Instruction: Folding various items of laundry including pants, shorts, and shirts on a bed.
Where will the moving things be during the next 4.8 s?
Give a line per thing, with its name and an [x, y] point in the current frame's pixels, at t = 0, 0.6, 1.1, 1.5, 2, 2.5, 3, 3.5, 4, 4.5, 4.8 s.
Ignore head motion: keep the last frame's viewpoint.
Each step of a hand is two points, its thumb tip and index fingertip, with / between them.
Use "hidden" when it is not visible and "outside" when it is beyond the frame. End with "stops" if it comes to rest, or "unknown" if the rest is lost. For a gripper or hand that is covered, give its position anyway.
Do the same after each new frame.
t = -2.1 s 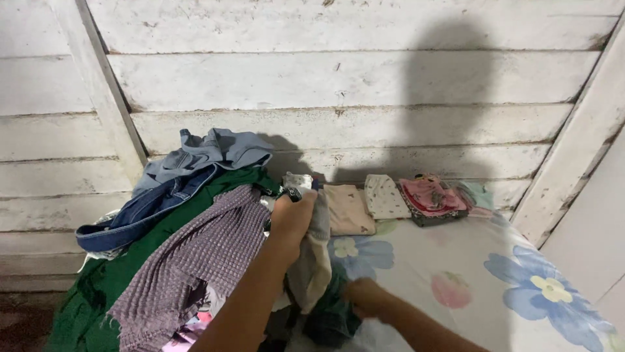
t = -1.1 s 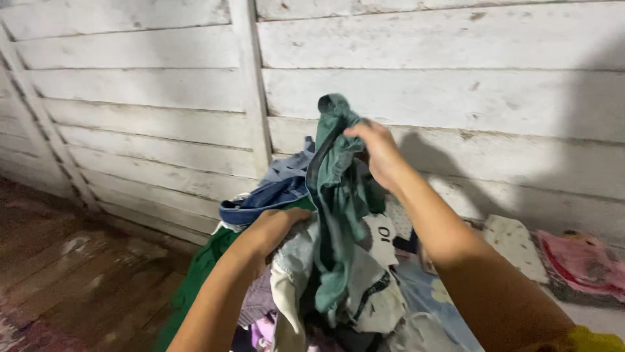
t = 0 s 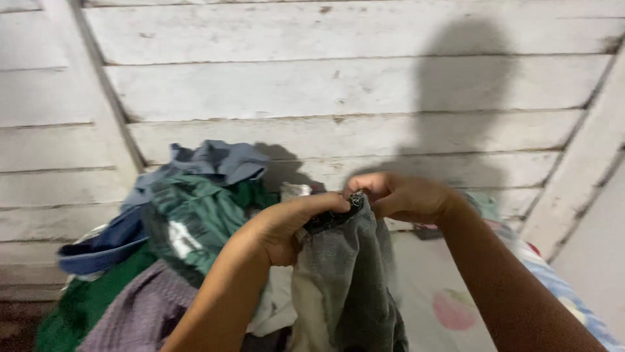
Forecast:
black patterned shorts with cream side stripes: [347, 279] [440, 207] [449, 240] [498, 260] [461, 275] [440, 228] [439, 246] [512, 261] [490, 228] [433, 232] [442, 226]
left hand: [345, 200]/[354, 214] [438, 161]/[438, 174] [478, 187]/[468, 194] [547, 269]/[525, 268] [429, 228]/[434, 231] [383, 216]/[393, 214] [431, 210]/[428, 199] [522, 218]/[527, 206] [458, 196]/[455, 182] [370, 202]/[362, 194] [450, 182]/[448, 183]
right hand: [362, 215]/[342, 205] [489, 208]/[500, 202] [447, 214]/[435, 210] [436, 243]/[426, 236] [447, 236]/[436, 239] [512, 201]/[504, 201] [495, 232]/[489, 228] [465, 212]/[453, 209] [469, 198]/[455, 199] [498, 212]/[490, 216] [469, 202]/[457, 202]

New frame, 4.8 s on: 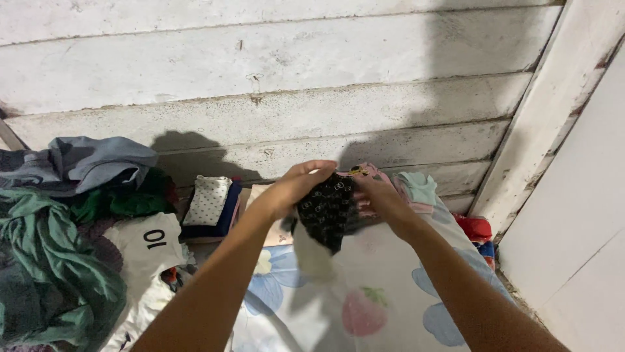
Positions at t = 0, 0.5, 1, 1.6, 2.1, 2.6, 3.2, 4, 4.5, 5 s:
black patterned shorts with cream side stripes: [324, 217] [341, 228] [340, 215] [340, 218] [342, 211] [338, 207] [345, 208] [355, 210] [365, 212] [407, 250]
left hand: [329, 168]/[335, 167] [335, 170]/[321, 189] [318, 190]/[297, 198] [312, 195]/[303, 186] [318, 178]/[302, 172] [298, 173]/[285, 169] [300, 177]/[295, 174] [311, 183]/[309, 183] [319, 191]/[315, 192] [376, 257]/[374, 270]
right hand: [353, 188]/[347, 187] [358, 158]/[346, 181] [370, 187]/[382, 187] [377, 193]/[382, 168] [379, 191]/[383, 180] [377, 203]/[379, 192] [390, 187]/[395, 193] [407, 177]/[402, 184] [424, 164]/[412, 171] [370, 168]/[374, 164]

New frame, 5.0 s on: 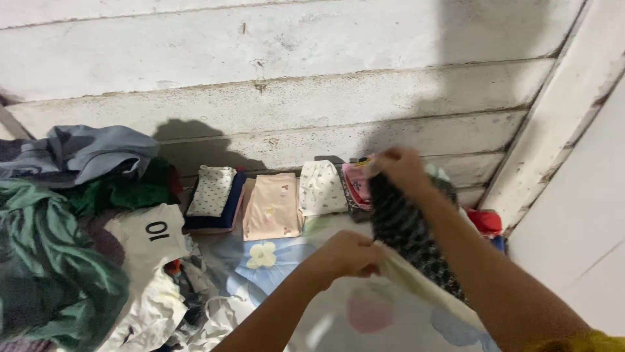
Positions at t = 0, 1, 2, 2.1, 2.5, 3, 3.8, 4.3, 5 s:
black patterned shorts with cream side stripes: [415, 244] [363, 279] [367, 300] [367, 301] [364, 298] [368, 302] [369, 293] [366, 287] [369, 286]
left hand: [383, 251]/[381, 264] [324, 309]/[318, 330] [325, 335]/outside [323, 338]/outside [319, 293]/[302, 303] [313, 276]/[306, 288] [308, 256]/[309, 267] [303, 248]/[308, 252] [321, 270]/[306, 273]
right hand: [378, 160]/[382, 156] [422, 321]/[438, 332] [425, 336]/outside [433, 346]/outside [412, 275]/[421, 290] [405, 260]/[399, 246] [385, 228]/[396, 240] [373, 223]/[370, 227] [401, 237]/[402, 233]

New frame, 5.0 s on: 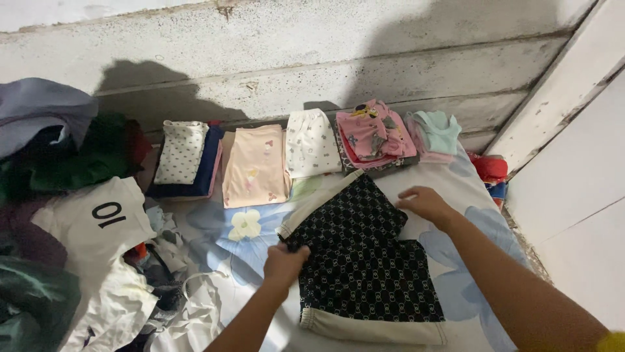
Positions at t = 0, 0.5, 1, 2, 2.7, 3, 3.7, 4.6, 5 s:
black patterned shorts with cream side stripes: [359, 259] [356, 263] [356, 264] [352, 269] [353, 274] [358, 277] [349, 249] stops
left hand: [306, 246]/[289, 248] [314, 273]/[298, 283] [311, 275]/[292, 270] [334, 346]/[326, 303] [307, 346]/[309, 335] outside/[315, 339] [285, 262]/[285, 266] [290, 256]/[280, 249] [291, 254]/[283, 252]
right hand: [397, 204]/[397, 198] [407, 248]/[414, 238] [414, 256]/[416, 242] [371, 328]/[377, 289] outside/[437, 346] [453, 336]/[453, 332] [374, 180]/[372, 179] [354, 193]/[348, 183] [357, 204]/[356, 195]

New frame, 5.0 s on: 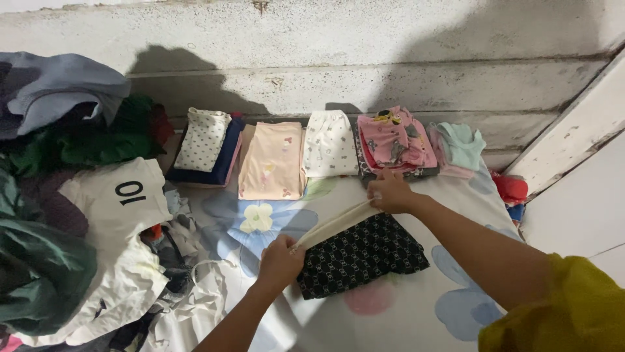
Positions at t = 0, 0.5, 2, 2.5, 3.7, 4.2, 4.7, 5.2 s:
black patterned shorts with cream side stripes: [357, 249] [351, 177] [362, 257] [359, 256] [357, 259] stops
left hand: [302, 248]/[294, 245] [306, 174]/[300, 163] [304, 276]/[308, 272] [306, 265]/[304, 262] [309, 288]/[306, 268] [301, 293]/[305, 282] [298, 304]/[301, 295] [326, 280]/[319, 247]
right hand: [372, 207]/[372, 199] [408, 156]/[411, 152] [404, 240]/[407, 249] [405, 215]/[405, 215] [411, 286]/[423, 292] [425, 293]/[432, 289] [419, 301]/[412, 296] [340, 286]/[343, 254]

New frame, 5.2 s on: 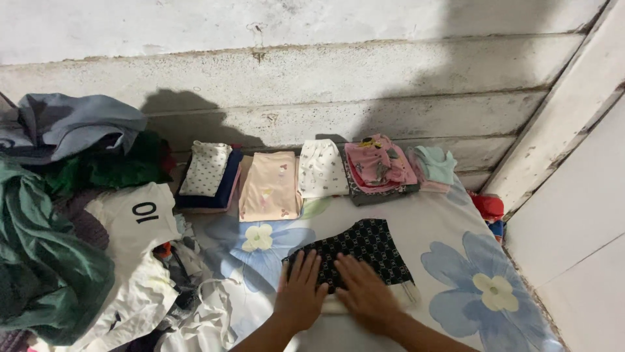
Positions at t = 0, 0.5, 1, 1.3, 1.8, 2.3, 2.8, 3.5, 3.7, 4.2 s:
black patterned shorts with cream side stripes: [352, 264] [352, 264] [352, 264] [354, 269] [349, 262] [351, 259] [347, 187] [339, 276] [339, 276] [337, 280]
left hand: [325, 286]/[316, 257] [321, 282]/[309, 255] [319, 276]/[309, 257] [310, 266]/[296, 253] [305, 274]/[289, 256] [306, 264]/[299, 265] [295, 198]/[293, 182] [283, 307]/[296, 291] [279, 307]/[296, 299] [279, 310]/[293, 300]
right hand: [338, 290]/[338, 260] [336, 273]/[333, 250] [372, 250]/[367, 230] [375, 233]/[377, 204] [378, 232]/[378, 239] [391, 234]/[389, 228] [392, 190]/[399, 181] [402, 300]/[404, 289] [403, 306]/[405, 294] [406, 319]/[408, 305]

